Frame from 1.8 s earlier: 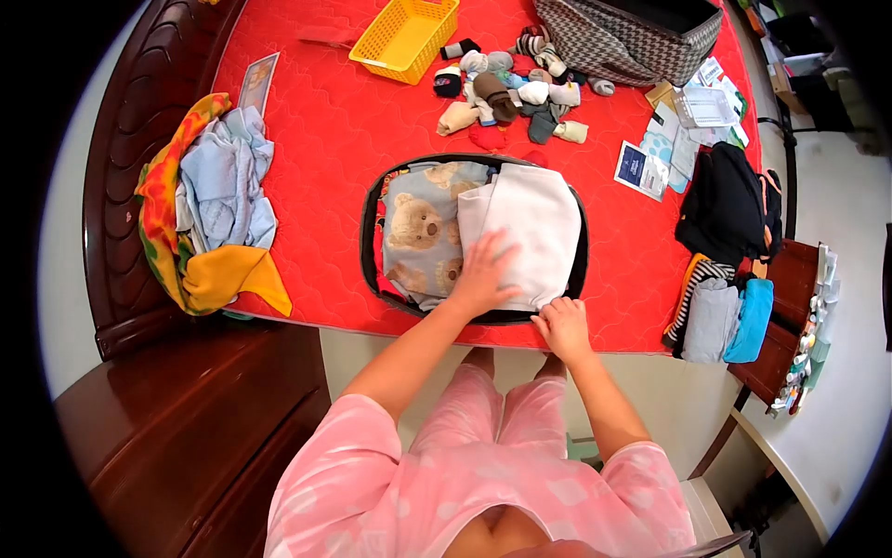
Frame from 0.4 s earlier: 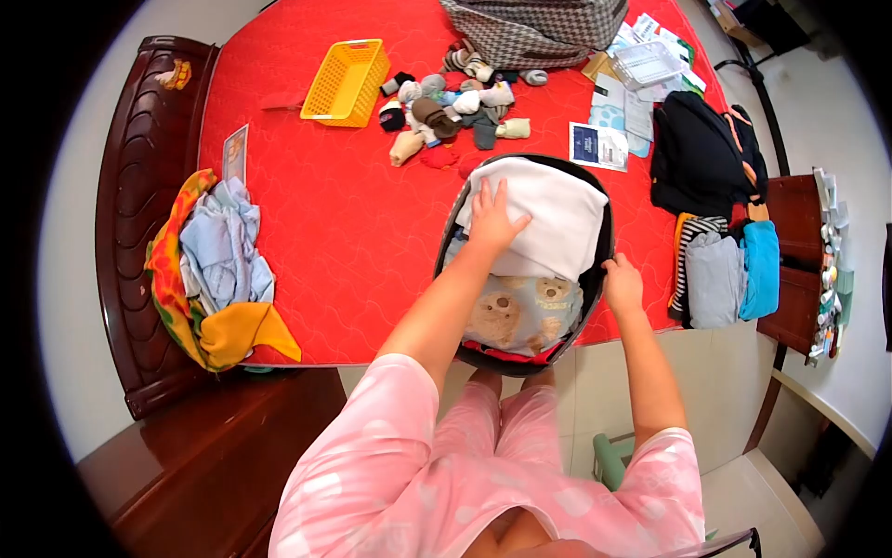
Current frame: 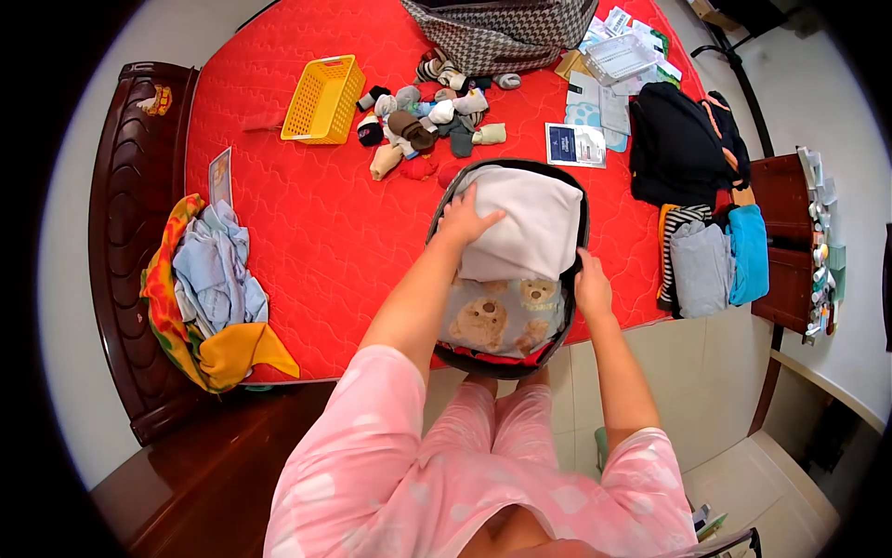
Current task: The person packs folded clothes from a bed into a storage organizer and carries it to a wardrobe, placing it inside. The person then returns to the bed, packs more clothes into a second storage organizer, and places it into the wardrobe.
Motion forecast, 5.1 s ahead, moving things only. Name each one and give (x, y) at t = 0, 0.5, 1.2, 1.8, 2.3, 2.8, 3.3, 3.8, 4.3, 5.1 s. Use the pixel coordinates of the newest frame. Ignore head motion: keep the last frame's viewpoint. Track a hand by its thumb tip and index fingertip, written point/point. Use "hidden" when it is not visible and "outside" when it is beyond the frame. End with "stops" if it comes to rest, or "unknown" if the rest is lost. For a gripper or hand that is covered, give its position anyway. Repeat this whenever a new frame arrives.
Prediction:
houndstooth organizer with white and teddy-bear clothes: (507, 268) (502, 268) (466, 353) outside outside outside outside outside outside outside
left hand: (500, 218)/(471, 185) (430, 257)/(422, 264) (373, 346)/(385, 351) outside outside outside outside outside outside outside
right hand: (581, 270)/(583, 254) (579, 276)/(583, 289) (594, 270)/(593, 290) (375, 520)/(409, 512) outside outside outside outside outside outside

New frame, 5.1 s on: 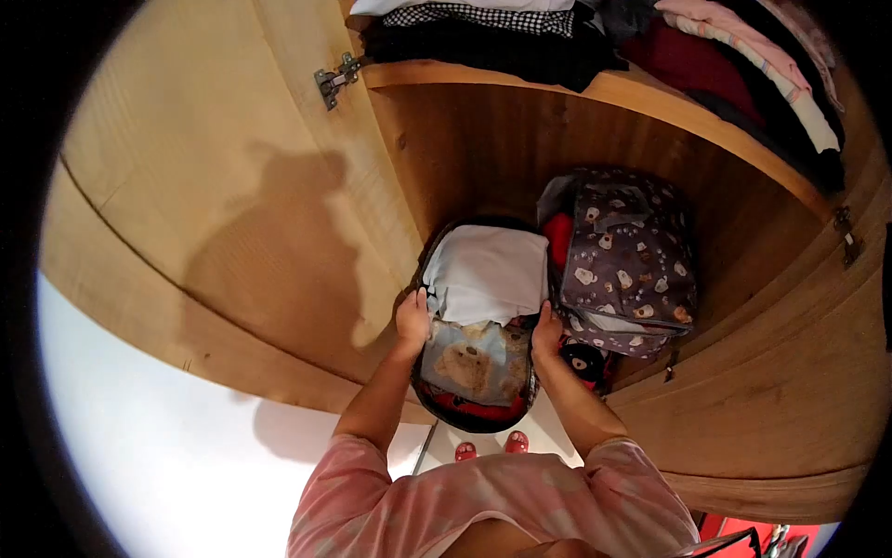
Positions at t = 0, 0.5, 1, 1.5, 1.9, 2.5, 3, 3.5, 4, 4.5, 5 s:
houndstooth organizer with white and teddy-bear clothes: (482, 324) (483, 315) (486, 316) (483, 311) (483, 309) (479, 267) (480, 228) (496, 227) stops
left hand: (423, 289)/(423, 298) (427, 280)/(428, 288) (427, 279)/(428, 289) (421, 360)/(402, 347) (441, 368)/(450, 371) (448, 324)/(451, 323) (445, 283)/(452, 282) (488, 327)/(488, 317) (584, 471)/(588, 474) outside outside
right hand: (548, 301)/(537, 319) (543, 301)/(545, 308) (520, 387)/(505, 389) (516, 395)/(509, 385) (520, 389)/(511, 379) (526, 342)/(515, 336) (522, 290)/(513, 286) (556, 327)/(531, 327) (607, 482)/(587, 497) outside outside

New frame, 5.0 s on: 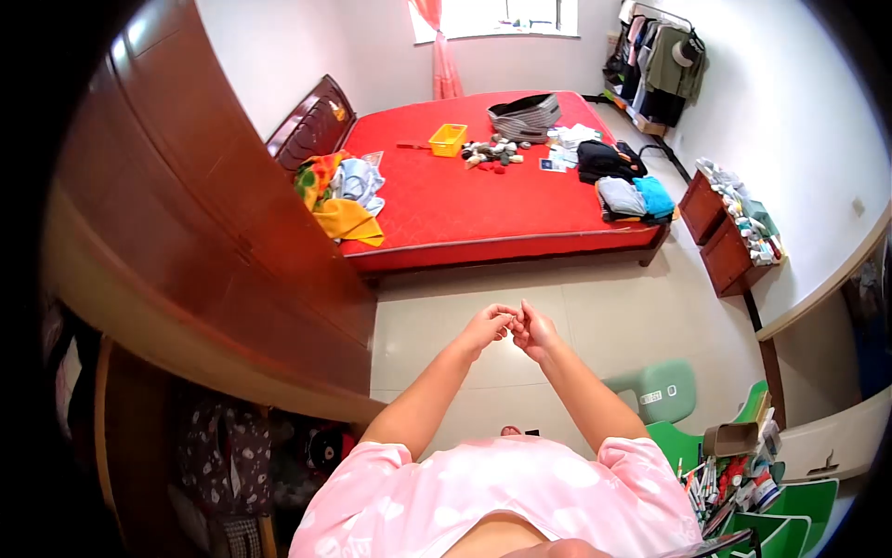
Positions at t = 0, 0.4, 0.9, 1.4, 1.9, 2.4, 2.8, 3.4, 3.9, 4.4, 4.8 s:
houndstooth organizer with black lining: (525, 116) (525, 116) (525, 116) (525, 116) (525, 116) (525, 116) (526, 113) (542, 113) (554, 131) (538, 178) (541, 191)
left hand: (509, 316)/(514, 315) (533, 258)/(537, 259) (507, 175)/(510, 177) (505, 149)/(507, 150) (504, 127)/(507, 128) (507, 126)/(509, 127) (516, 137)/(517, 138) (524, 123)/(524, 127) (539, 120)/(520, 128) (531, 174)/(517, 178) (507, 181)/(501, 180)
right hand: (526, 301)/(523, 318) (548, 250)/(544, 262) (530, 179)/(524, 185) (536, 148)/(532, 151) (534, 118)/(532, 120) (533, 120)/(535, 121) (534, 108)/(531, 98) (549, 104)/(551, 103) (567, 120)/(566, 117) (581, 170)/(577, 165) (580, 171)/(578, 165)

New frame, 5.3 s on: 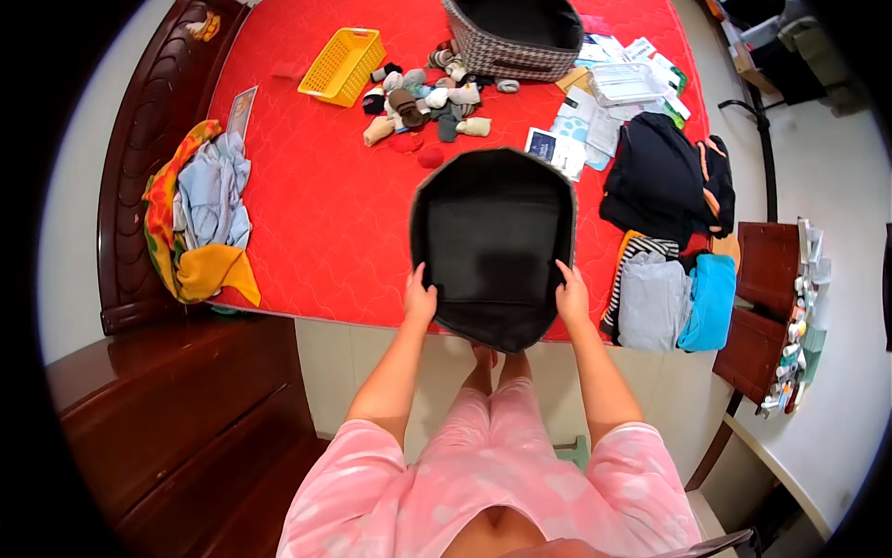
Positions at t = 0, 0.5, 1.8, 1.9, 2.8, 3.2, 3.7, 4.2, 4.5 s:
folded light gray clothes: (652, 301) (652, 301) (655, 302) (646, 304) (625, 310) (657, 318) (563, 277) (453, 255) (446, 256)
left hand: (430, 287)/(422, 262) (443, 281)/(433, 261) (650, 303)/(638, 297) (637, 304)/(625, 299) (613, 301)/(603, 310) (649, 318)/(632, 304) (529, 283)/(518, 271) (427, 264)/(408, 251) (400, 287)/(389, 260)
right hand: (563, 286)/(559, 260) (595, 320)/(608, 299) (673, 318)/(681, 302) (670, 318)/(680, 302) (649, 311)/(650, 311) (683, 329)/(674, 318) (604, 288)/(603, 264) (472, 261)/(493, 250) (460, 271)/(462, 233)

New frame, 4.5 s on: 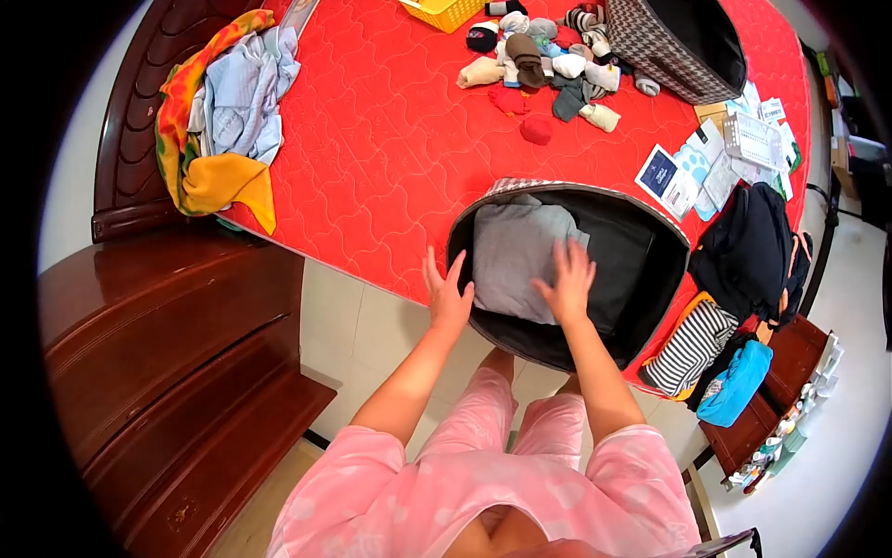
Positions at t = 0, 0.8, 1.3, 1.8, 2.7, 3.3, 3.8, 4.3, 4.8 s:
folded turquoise clothes: (734, 382) (734, 382) (734, 382) (736, 381) (733, 381) (730, 384) (696, 363) (723, 376) (586, 305)
left hand: (466, 285)/(463, 250) (493, 309)/(492, 274) (682, 380)/(702, 362) (726, 392)/(716, 365) (736, 404)/(732, 372) (721, 396)/(711, 374) (684, 370)/(673, 352) (701, 385)/(699, 355) (547, 324)/(532, 284)
right hand: (539, 285)/(558, 245) (545, 319)/(548, 287) (690, 400)/(700, 389) (751, 401)/(764, 396) (741, 387)/(743, 387) (743, 399)/(745, 399) (719, 379)/(716, 369) (740, 400)/(743, 385) (619, 327)/(622, 302)

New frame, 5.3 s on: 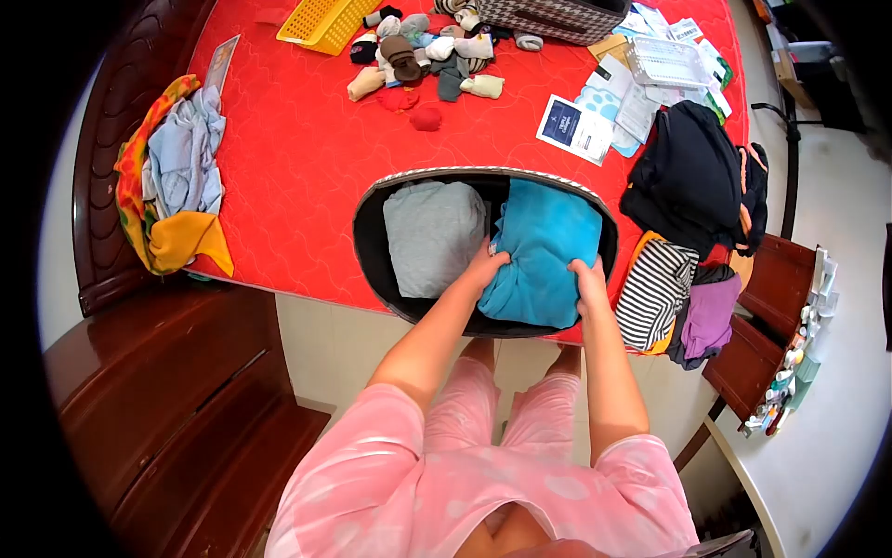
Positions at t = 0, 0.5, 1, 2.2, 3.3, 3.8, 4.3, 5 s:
folded striped and orange clothes: (655, 292) (655, 292) (655, 292) (654, 296) (668, 321) (546, 287) (431, 237) (429, 238)
left hand: (510, 257)/(499, 236) (507, 259)/(489, 227) (510, 265)/(532, 240) (641, 306)/(632, 297) (638, 334)/(631, 310) (500, 312)/(494, 290) (396, 255)/(395, 238) (409, 289)/(402, 284)
right hand: (571, 263)/(578, 247) (566, 261)/(596, 230) (560, 274)/(563, 263) (659, 318)/(666, 317) (672, 336)/(690, 321) (575, 304)/(603, 271) (459, 231)/(477, 207) (414, 323)/(396, 285)

